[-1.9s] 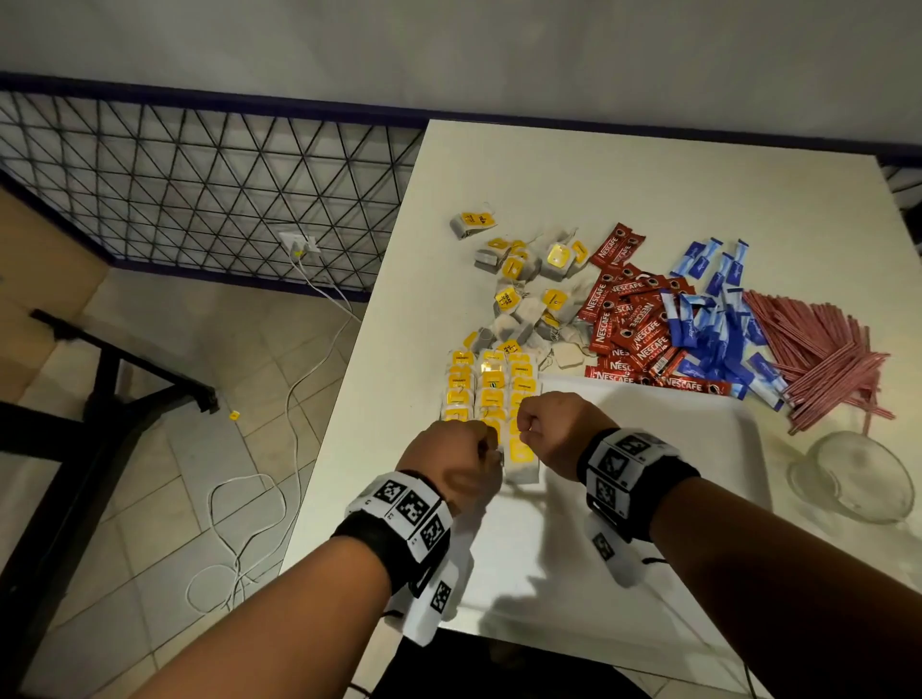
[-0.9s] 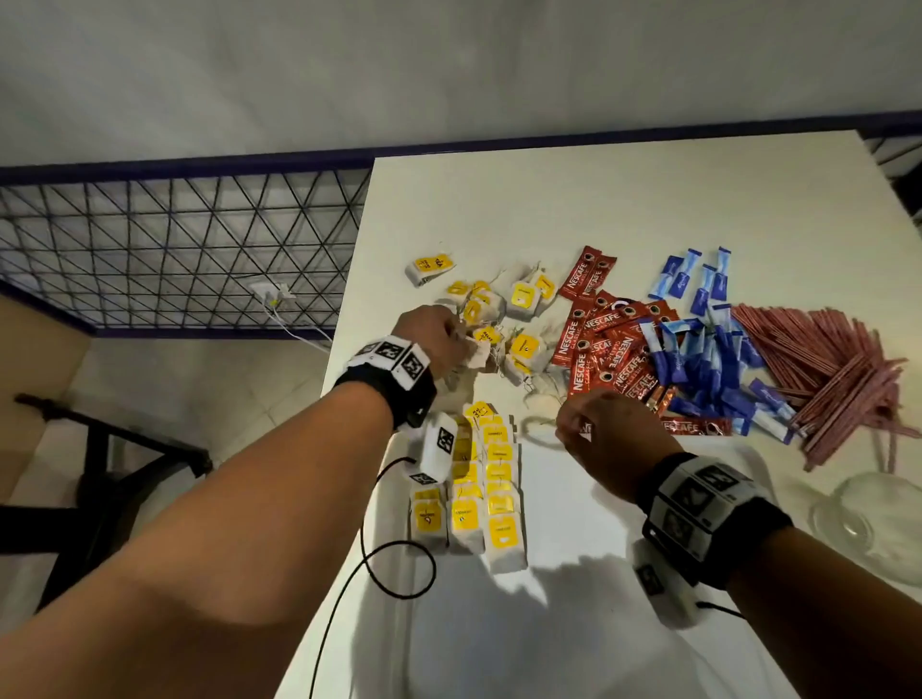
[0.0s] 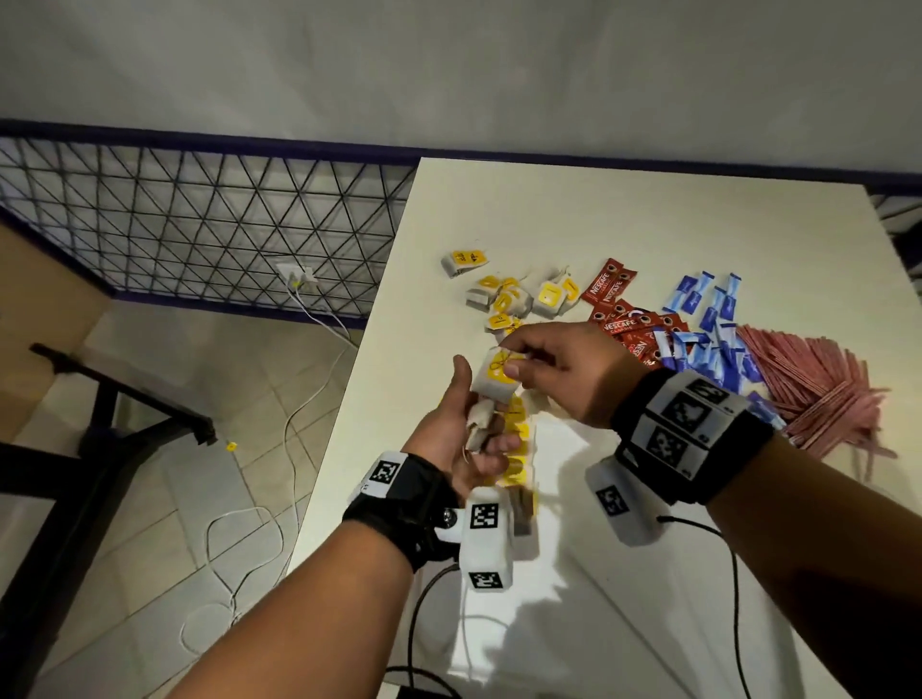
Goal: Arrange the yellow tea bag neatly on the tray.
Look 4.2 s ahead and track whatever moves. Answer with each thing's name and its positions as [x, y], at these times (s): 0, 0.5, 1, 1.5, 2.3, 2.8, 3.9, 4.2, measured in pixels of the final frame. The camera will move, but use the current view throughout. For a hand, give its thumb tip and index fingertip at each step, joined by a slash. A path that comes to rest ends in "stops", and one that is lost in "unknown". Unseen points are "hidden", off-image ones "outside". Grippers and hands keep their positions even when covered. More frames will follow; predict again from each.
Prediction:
yellow-tagged tea bag: [497, 375] [513, 444] [529, 493] [520, 511] [476, 522] stops
yellow-tagged tea bag: hidden hidden [480, 480] [453, 485] [401, 507] [413, 507] [444, 505] hidden
left hand: [464, 355]/[503, 408] [529, 468]/[520, 452] [491, 488]/[483, 513] [458, 494]/[449, 516] [407, 517]/[394, 542] [419, 516]/[406, 541] [438, 516]/[423, 516] [452, 518]/[460, 505]
right hand: [504, 359]/[495, 351] [516, 437]/[507, 431] [533, 498]/[539, 471] [530, 507]/[535, 501] [474, 500]/[469, 498] [480, 485]/[469, 492] [445, 477]/[455, 477] [481, 516]/[484, 521]

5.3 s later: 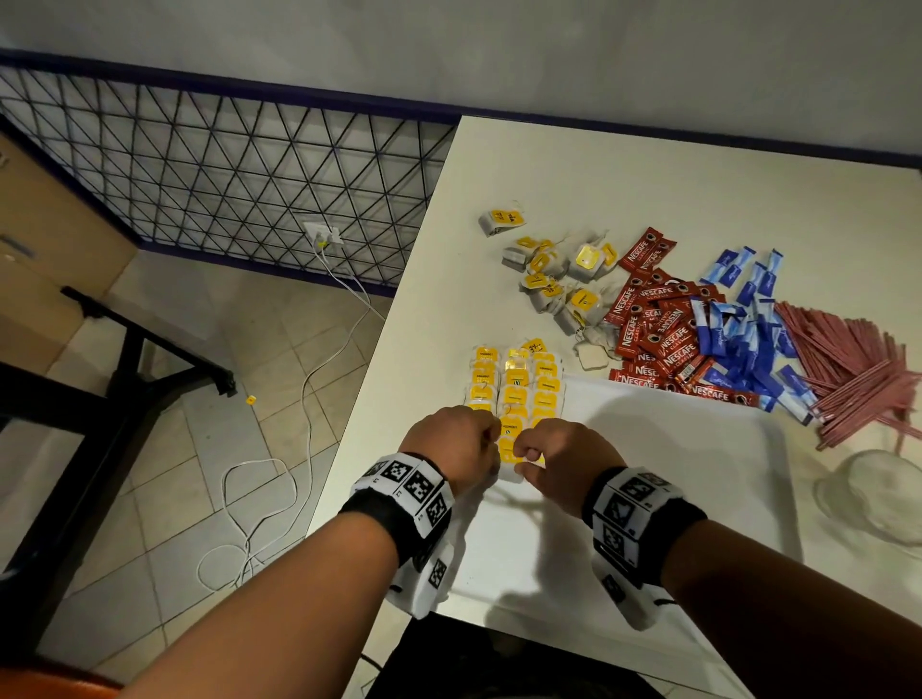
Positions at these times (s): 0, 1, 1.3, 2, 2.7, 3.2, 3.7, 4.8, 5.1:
yellow-tagged tea bag: hidden [463, 431] [468, 431] [463, 413] [471, 459] [471, 463] hidden hidden hidden
yellow-tagged tea bag: hidden hidden hidden [447, 452] hidden hidden hidden [473, 460] [487, 446]
left hand: [491, 436]/[494, 440] [416, 371]/[455, 382] [417, 367]/[459, 383] [422, 365]/[475, 398] [461, 467]/[441, 478] [462, 466]/[449, 469] [477, 465]/[486, 451] [473, 381]/[493, 421] [430, 369]/[495, 396]
right hand: [515, 462]/[515, 456] [455, 449]/[465, 427] [469, 443]/[464, 418] [477, 402]/[469, 403] [478, 437]/[470, 446] [475, 437]/[474, 445] [536, 443]/[539, 441] [525, 430]/[529, 433] [488, 439]/[501, 433]

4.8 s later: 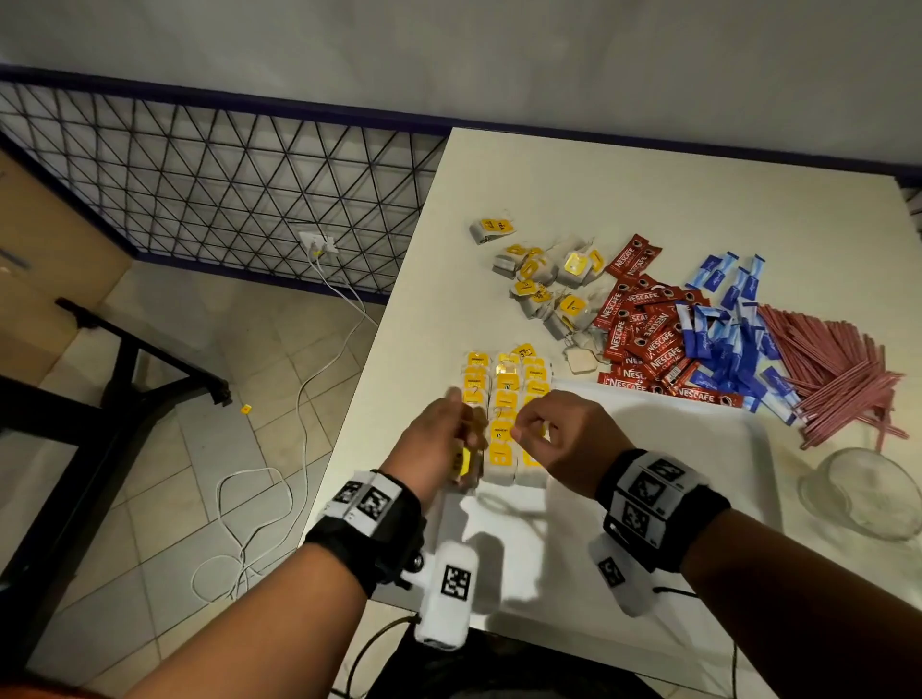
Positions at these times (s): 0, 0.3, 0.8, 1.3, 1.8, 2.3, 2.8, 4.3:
yellow-tagged tea bag: [464, 463] [477, 448] [490, 456] [501, 437] [495, 458] [494, 467] [501, 455] [496, 474]
left hand: [463, 385]/[483, 424] [420, 374]/[484, 400] [417, 373]/[484, 384] [501, 448]/[491, 458] [487, 468]/[470, 485] [478, 477]/[475, 473] [486, 506]/[486, 497] unknown
right hand: [514, 432]/[519, 435] [477, 441]/[491, 435] [493, 464]/[479, 443] [502, 423]/[499, 424] [504, 448]/[499, 450] [504, 454]/[513, 457] [536, 466]/[543, 433] unknown

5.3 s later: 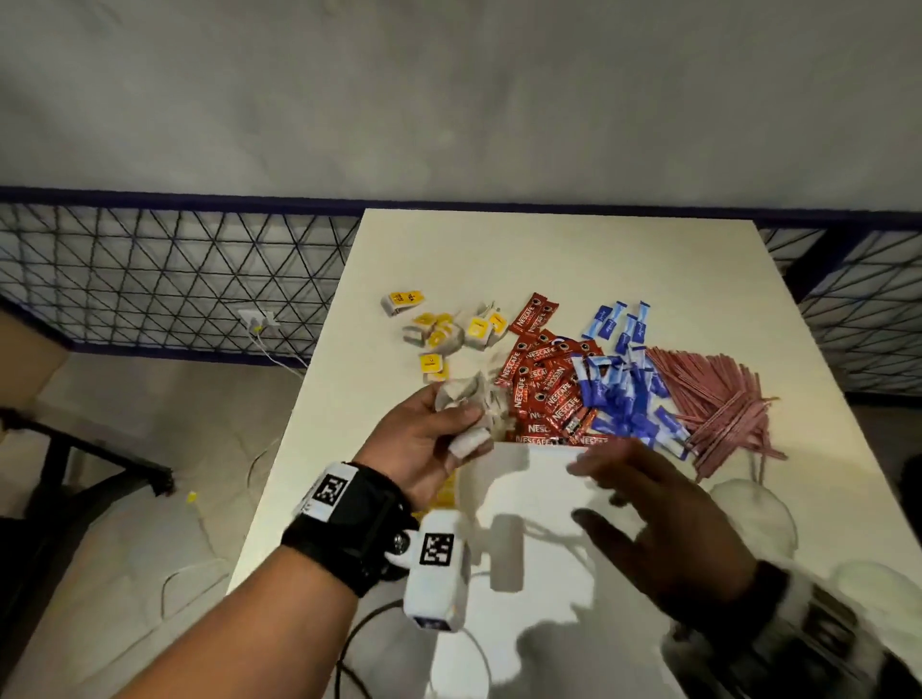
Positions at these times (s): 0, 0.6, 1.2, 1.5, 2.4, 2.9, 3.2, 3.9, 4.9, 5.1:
yellow-tagged tea bag: hidden [507, 486] [480, 472] [468, 490] [437, 537] [442, 552] [443, 549] [442, 543] hidden hidden
yellow-tagged tea bag: hidden hidden hidden hidden hidden hidden hidden hidden [387, 525] [390, 504]
yellow-tagged tea bag: hidden [473, 523] [411, 488] [416, 467] [381, 532] [364, 551] [397, 573] [411, 563] [377, 573] [376, 575]

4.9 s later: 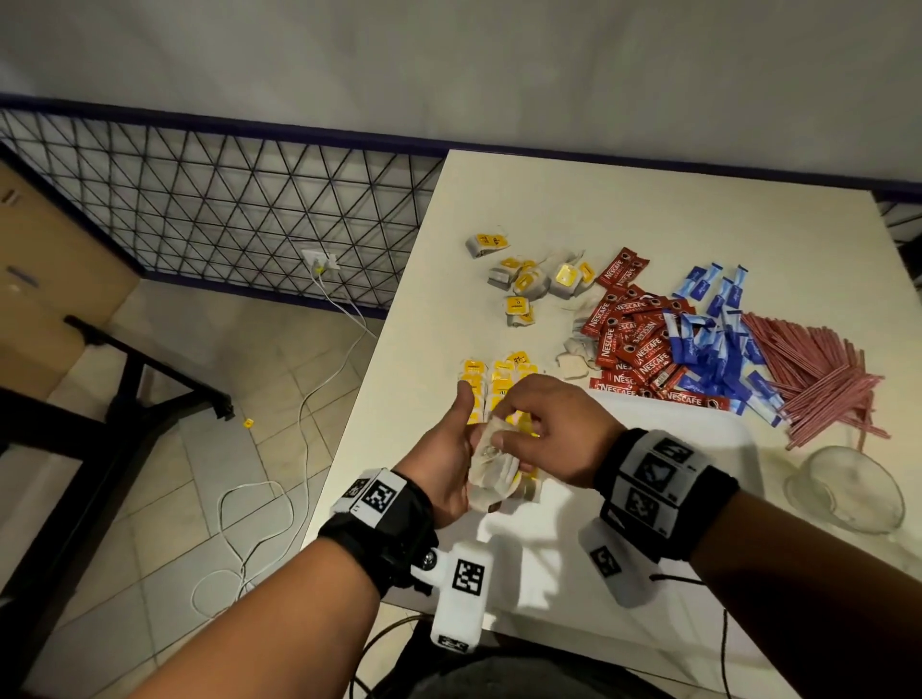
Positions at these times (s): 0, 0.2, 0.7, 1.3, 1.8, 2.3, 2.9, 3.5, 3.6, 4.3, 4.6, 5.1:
yellow-tagged tea bag: [496, 438] [499, 420] [489, 428] [494, 415] [493, 403] [455, 500] [454, 490] hidden hidden hidden hidden hidden
yellow-tagged tea bag: hidden hidden hidden hidden hidden hidden hidden [423, 460] [423, 460] [459, 450] [486, 457] [470, 458]
yellow-tagged tea bag: [488, 478] [485, 481] [474, 472] hidden hidden hidden hidden [418, 492] [416, 490] hidden hidden hidden
left hand: [470, 383]/[534, 443] [511, 415]/[518, 447] [464, 385]/[497, 441] [506, 423]/[501, 402] [510, 418]/[479, 428] [420, 491]/[413, 497] [444, 492]/[447, 478] [372, 392]/[444, 412] [370, 383]/[446, 405] [469, 460]/[465, 460] [520, 485]/[480, 466] [488, 471]/[481, 472]
right hand: [493, 434]/[488, 415] [509, 410]/[516, 418] [493, 428]/[497, 431] [499, 415]/[504, 412] [493, 395]/[489, 393] [449, 490]/[451, 488] [449, 467]/[469, 455] [431, 438]/[427, 438] [419, 438]/[417, 434] [465, 437]/[464, 437] [495, 439]/[492, 439] [475, 445]/[473, 448]

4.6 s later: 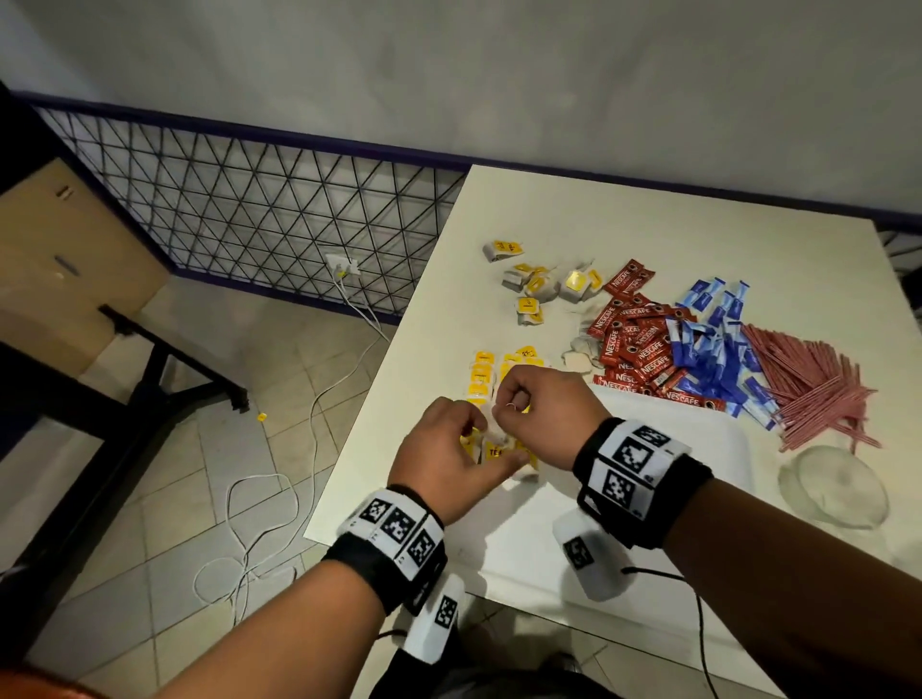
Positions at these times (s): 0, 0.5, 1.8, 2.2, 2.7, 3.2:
yellow-tagged tea bag: [493, 425] [477, 427] hidden hidden hidden [491, 466]
yellow-tagged tea bag: hidden hidden [432, 466] [478, 448] [509, 432] [528, 492]
left hand: [522, 453]/[487, 434] [493, 442]/[487, 441] [406, 393]/[442, 424] [439, 364]/[484, 389] [515, 439]/[504, 448] [439, 446]/[435, 449]
right hand: [501, 410]/[499, 409] [483, 414]/[481, 418] [474, 427]/[475, 423] [480, 421]/[488, 417] [509, 425]/[510, 426] [527, 477]/[523, 474]

